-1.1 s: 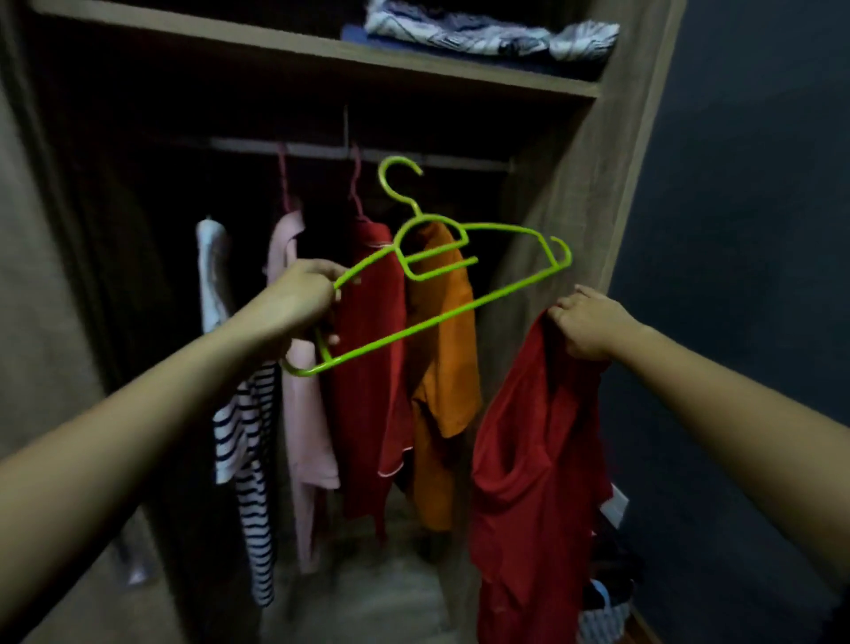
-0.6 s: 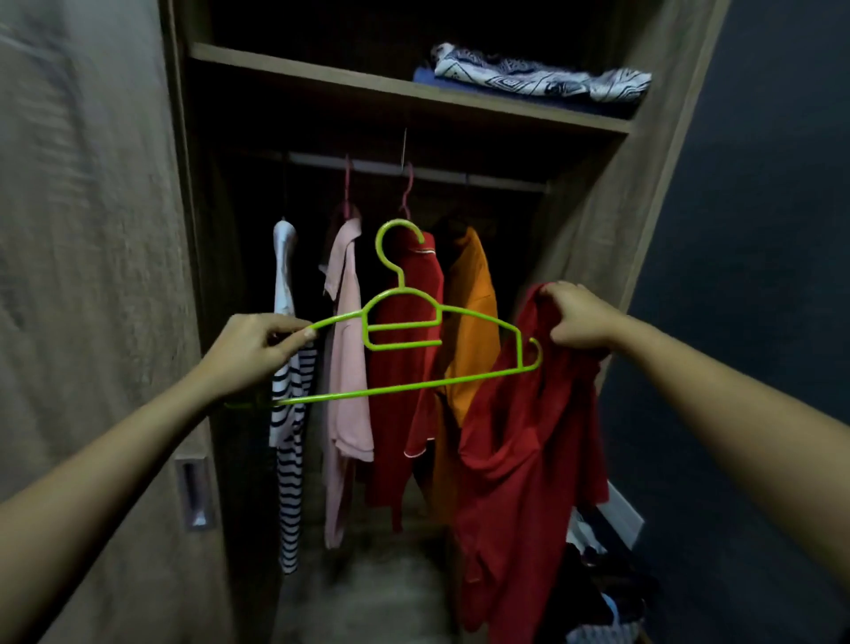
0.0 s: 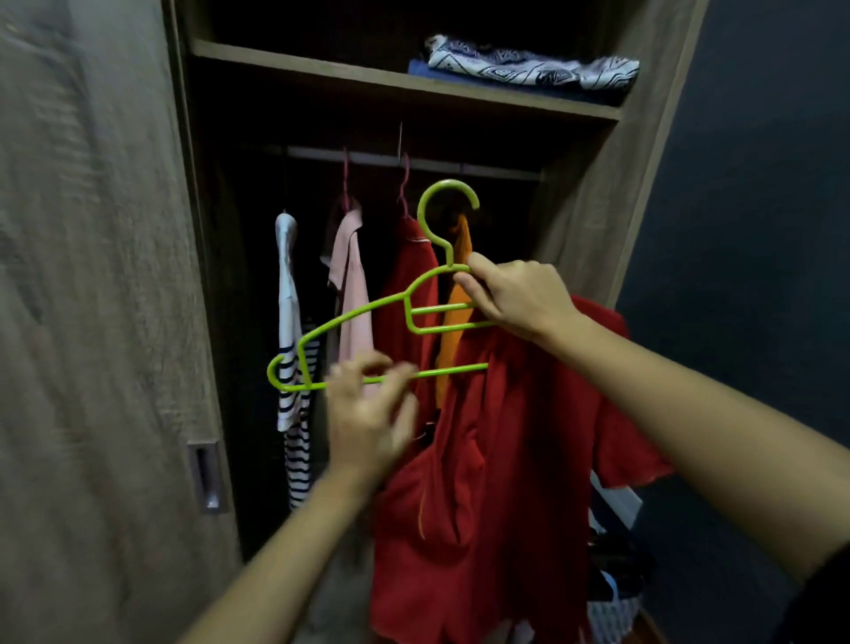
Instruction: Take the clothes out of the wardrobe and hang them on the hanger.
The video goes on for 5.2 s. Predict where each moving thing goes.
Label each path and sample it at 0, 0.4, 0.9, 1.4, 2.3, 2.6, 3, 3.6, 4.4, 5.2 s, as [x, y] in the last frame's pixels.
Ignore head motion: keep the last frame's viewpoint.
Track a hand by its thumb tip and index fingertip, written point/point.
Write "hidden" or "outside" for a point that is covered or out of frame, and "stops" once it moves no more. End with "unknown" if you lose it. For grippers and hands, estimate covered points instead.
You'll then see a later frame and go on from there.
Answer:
lime green plastic hanger: [445, 316] [466, 345] [459, 371] [442, 330] [459, 344] [509, 320] [539, 272] [551, 255] [505, 200] [504, 211]
red polo shirt with orange trim: [498, 485] [498, 500] [474, 510] [434, 491] [417, 492] [445, 477] [503, 429] [550, 362] [536, 308] [534, 321]
orange shirt: [454, 332] [454, 332] [454, 332] [454, 332] [454, 332] [454, 332] [454, 332] [488, 323] [483, 282] [484, 318]
left hand: [408, 384]/[411, 358] [400, 469]/[394, 424] [381, 413]/[385, 390] [329, 331]/[318, 338] [389, 360]/[378, 365] [462, 355]/[453, 351] [502, 284]/[495, 308] [483, 253]/[475, 240] [500, 251]/[477, 214] [490, 254]/[471, 227]
right hand: [460, 278]/[476, 273] [476, 312]/[488, 298] [471, 339]/[488, 335] [482, 312]/[497, 314] [458, 343]/[465, 335] [481, 329]/[480, 338] [524, 287]/[507, 298] [547, 281]/[540, 267] [515, 219]/[508, 219] [537, 232]/[543, 238]

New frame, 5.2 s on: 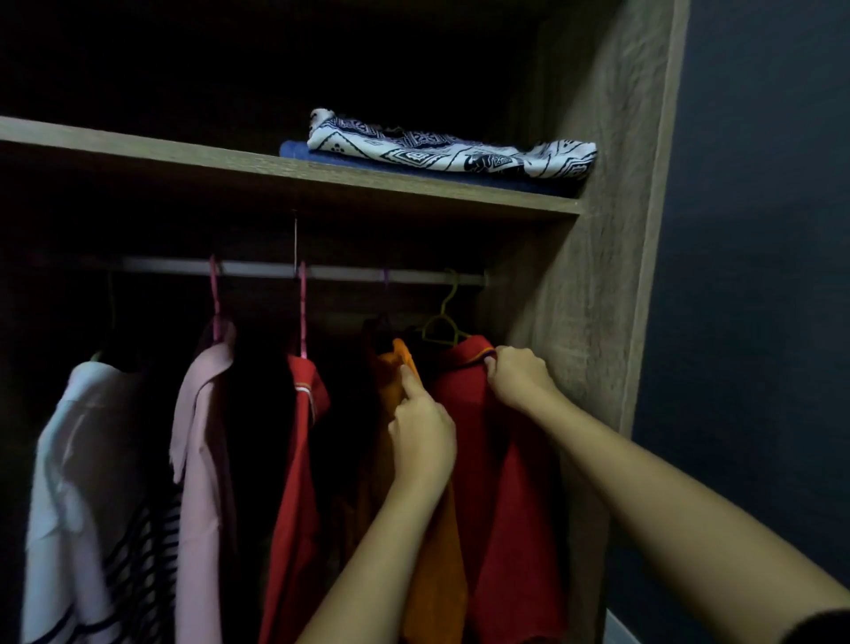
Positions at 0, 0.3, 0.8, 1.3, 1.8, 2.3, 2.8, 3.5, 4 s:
red polo shirt with orange trim: [505, 498] [503, 516] outside outside outside outside outside outside hidden
orange shirt: [425, 518] [422, 530] [396, 577] [396, 577] [396, 577] [396, 577] [396, 577] hidden hidden
wooden sliding wardrobe door: hidden hidden hidden hidden hidden hidden outside [203, 568] [293, 529]
left hand: [428, 400]/[397, 360] [428, 419]/[397, 375] [254, 366]/[229, 316] outside outside outside outside/[258, 586] [459, 608]/[488, 544] [518, 600]/[535, 540]
right hand: [490, 357]/[500, 362] [491, 398]/[506, 379] [337, 464]/[350, 400] outside outside outside outside outside outside

